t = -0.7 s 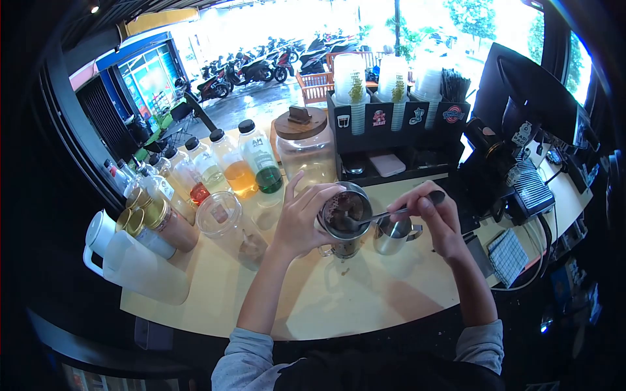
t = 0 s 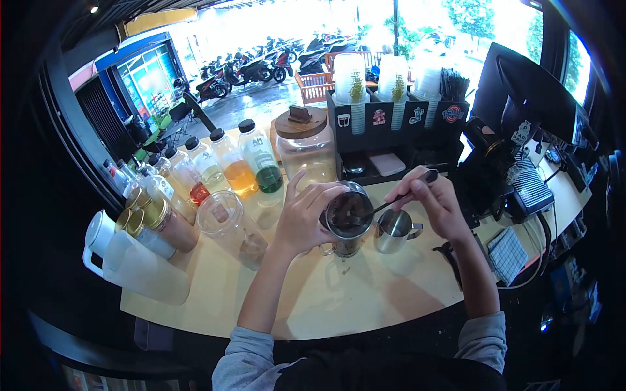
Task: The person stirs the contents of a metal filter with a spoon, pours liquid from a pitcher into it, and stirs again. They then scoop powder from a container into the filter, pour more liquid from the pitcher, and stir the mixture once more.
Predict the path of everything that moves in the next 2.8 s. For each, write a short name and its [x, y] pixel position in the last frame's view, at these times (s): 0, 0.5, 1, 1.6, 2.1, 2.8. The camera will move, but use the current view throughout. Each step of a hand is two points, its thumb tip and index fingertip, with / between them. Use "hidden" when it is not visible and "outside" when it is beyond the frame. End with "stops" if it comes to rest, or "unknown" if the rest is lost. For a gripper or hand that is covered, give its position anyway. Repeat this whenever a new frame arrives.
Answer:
long metal spoon: [393, 200] [393, 208] [391, 214] [397, 199] [404, 198] [389, 213]
right hand: [413, 181]/[400, 193] [419, 196]/[401, 203] [416, 201]/[399, 206] [411, 185]/[397, 197] [434, 183]/[416, 191] [392, 217]/[391, 205]

